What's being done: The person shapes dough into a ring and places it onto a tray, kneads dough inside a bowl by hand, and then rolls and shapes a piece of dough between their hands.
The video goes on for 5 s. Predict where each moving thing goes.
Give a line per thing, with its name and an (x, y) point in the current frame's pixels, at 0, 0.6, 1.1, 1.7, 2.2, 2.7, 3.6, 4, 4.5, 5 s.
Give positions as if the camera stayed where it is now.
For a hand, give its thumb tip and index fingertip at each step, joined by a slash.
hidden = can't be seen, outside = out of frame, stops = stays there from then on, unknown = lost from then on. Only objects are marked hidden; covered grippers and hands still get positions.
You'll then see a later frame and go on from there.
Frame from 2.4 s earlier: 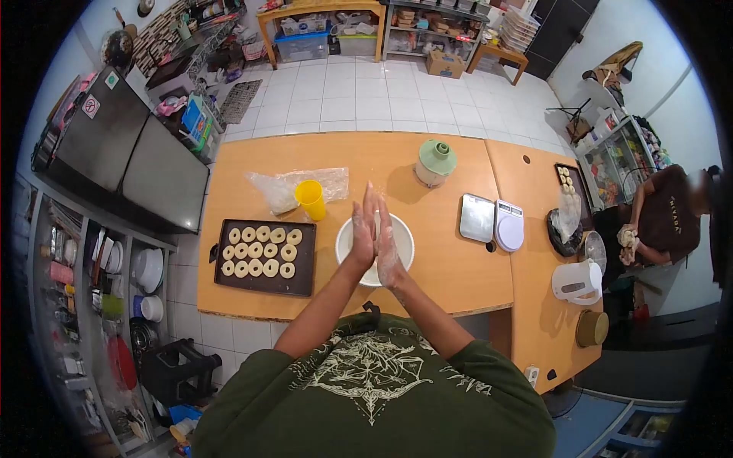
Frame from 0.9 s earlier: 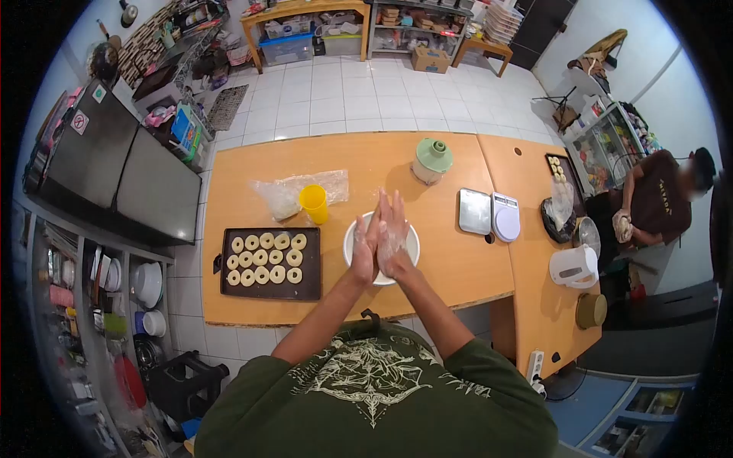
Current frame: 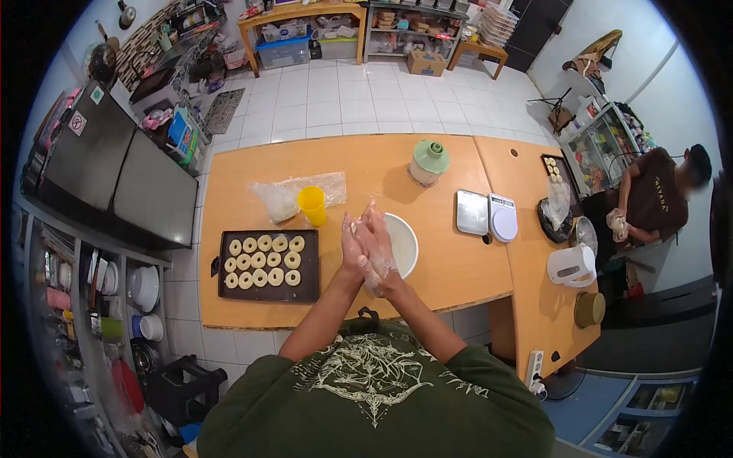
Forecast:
left hand: (343, 211)/(373, 202) (370, 216)/(387, 204) (387, 223)/(398, 206) (376, 228)/(386, 221) (373, 226)/(383, 218) (365, 219)/(393, 215) (357, 225)/(394, 216) (365, 227)/(383, 211) (364, 222)/(371, 201) (366, 227)/(381, 199)
right hand: (358, 255)/(361, 218) (395, 222)/(388, 205) (407, 213)/(390, 204) (403, 216)/(384, 211) (394, 220)/(381, 210) (365, 251)/(363, 222) (362, 241)/(359, 220) (375, 227)/(373, 205) (397, 224)/(389, 205) (403, 230)/(394, 203)

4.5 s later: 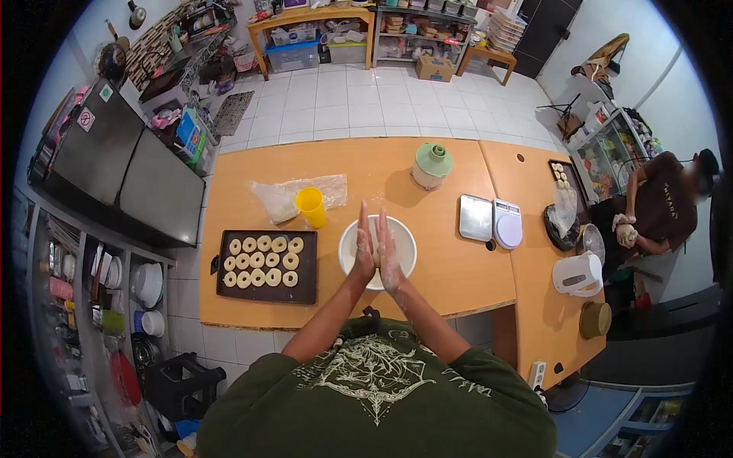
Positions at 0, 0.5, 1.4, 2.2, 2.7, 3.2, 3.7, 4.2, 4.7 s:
left hand: (355, 222)/(366, 202) (356, 227)/(375, 200) (350, 223)/(385, 215) (359, 224)/(386, 215) (394, 238)/(387, 211) (359, 212)/(385, 204) (352, 215)/(391, 214) (357, 218)/(386, 208) (370, 218)/(387, 200)
right hand: (390, 225)/(385, 206) (394, 231)/(388, 203) (397, 219)/(383, 195) (380, 229)/(393, 205) (359, 235)/(370, 209) (383, 235)/(386, 205) (382, 243)/(375, 199) (378, 253)/(383, 215) (398, 235)/(390, 208)

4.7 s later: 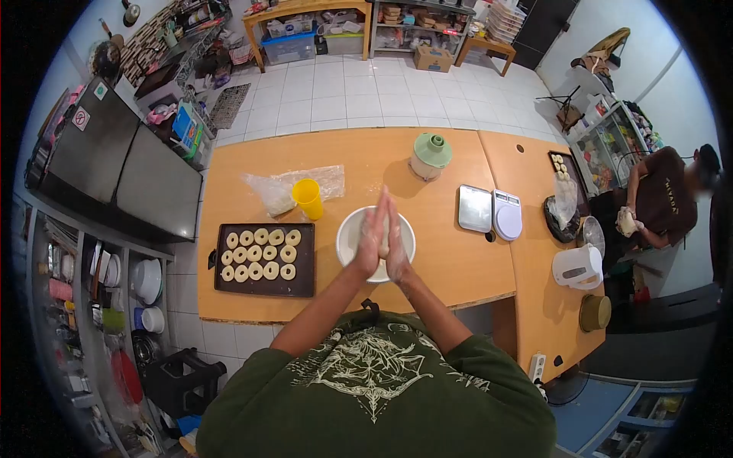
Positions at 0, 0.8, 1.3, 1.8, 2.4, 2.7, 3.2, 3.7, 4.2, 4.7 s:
small dough ball: (384, 250) (370, 248) hidden hidden hidden (364, 255) (379, 253) hidden hidden hidden
left hand: (368, 209)/(384, 190) (346, 202)/(382, 195) (344, 201)/(370, 187) (347, 212)/(365, 197) (352, 220)/(376, 207) (328, 214)/(379, 206) (356, 220)/(377, 199) (361, 223)/(375, 208) (363, 223)/(373, 208) (353, 219)/(382, 206)
right hand: (396, 227)/(388, 199) (398, 221)/(383, 186) (396, 213)/(384, 194) (383, 221)/(380, 206) (365, 213)/(376, 190) (387, 213)/(378, 186) (396, 212)/(384, 199) (392, 205)/(375, 209) (388, 211)/(381, 203) (357, 231)/(361, 201)

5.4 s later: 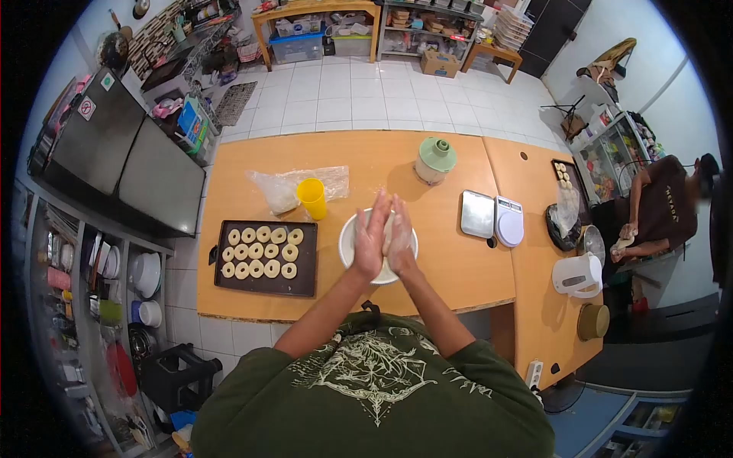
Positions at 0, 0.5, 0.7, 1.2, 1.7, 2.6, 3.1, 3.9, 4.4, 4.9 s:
left hand: (357, 208)/(382, 191) (368, 213)/(385, 195) (360, 210)/(377, 195) (359, 215)/(367, 202) (370, 218)/(383, 202) (352, 214)/(390, 203) (354, 208)/(382, 197) (344, 211)/(381, 197) (369, 221)/(383, 199) (352, 215)/(373, 192)
right hand: (386, 214)/(384, 195) (403, 201)/(395, 193) (388, 212)/(378, 196) (379, 218)/(370, 206) (396, 219)/(387, 207) (365, 240)/(366, 209) (376, 234)/(377, 205) (365, 223)/(368, 195) (389, 222)/(386, 195) (380, 232)/(384, 192)

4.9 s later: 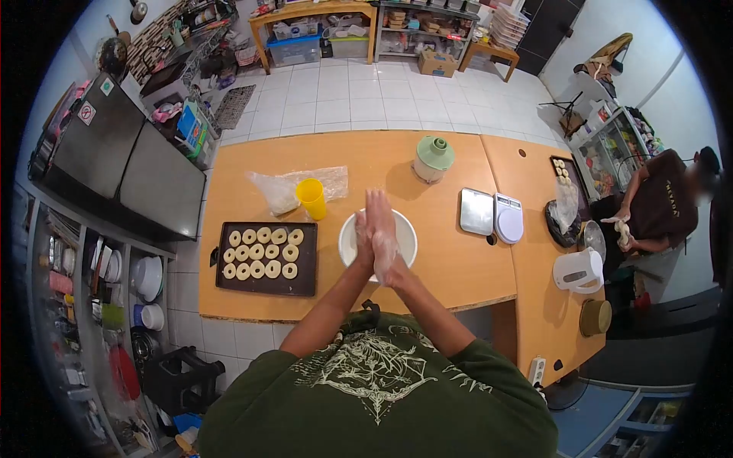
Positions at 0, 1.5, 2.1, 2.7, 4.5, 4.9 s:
left hand: (350, 213)/(371, 190) (350, 207)/(371, 188) (337, 202)/(377, 187) (341, 202)/(386, 195) (343, 206)/(396, 197) (347, 205)/(382, 193)
right hand: (378, 228)/(382, 189) (387, 226)/(385, 190) (375, 244)/(375, 200) (382, 211)/(391, 178) (363, 226)/(377, 190) (375, 231)/(382, 203)

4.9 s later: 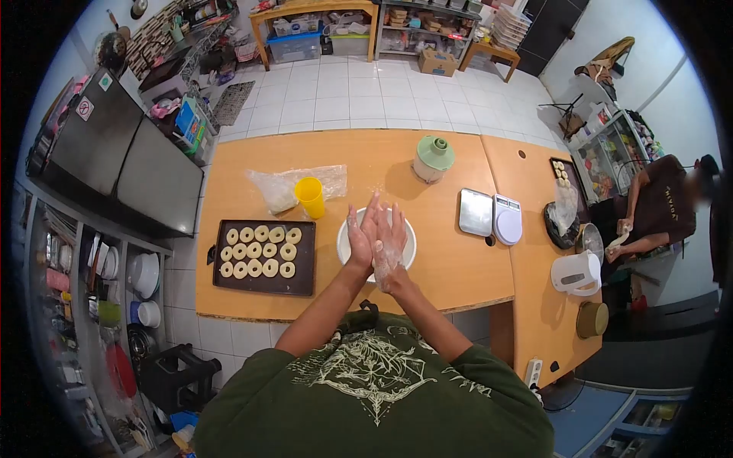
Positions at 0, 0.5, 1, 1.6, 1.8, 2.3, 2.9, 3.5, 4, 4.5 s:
small dough ball: (377, 246) (378, 248) (380, 249) (375, 238) (374, 234) (374, 226) hidden hidden hidden (373, 241)
left hand: (347, 205)/(382, 193) (351, 206)/(379, 195) (350, 205)/(378, 192) (356, 211)/(387, 204) (342, 205)/(379, 197) (350, 200)/(395, 200) (348, 207)/(396, 203) (353, 218)/(386, 206) (345, 229)/(373, 207) (340, 205)/(387, 195)
right hand: (376, 233)/(382, 204) (376, 226)/(382, 202) (383, 223)/(386, 201) (372, 221)/(381, 192) (368, 227)/(377, 199) (366, 221)/(377, 189) (352, 241)/(357, 207) (353, 244)/(357, 212) (353, 245)/(358, 214) (361, 242)/(368, 207)

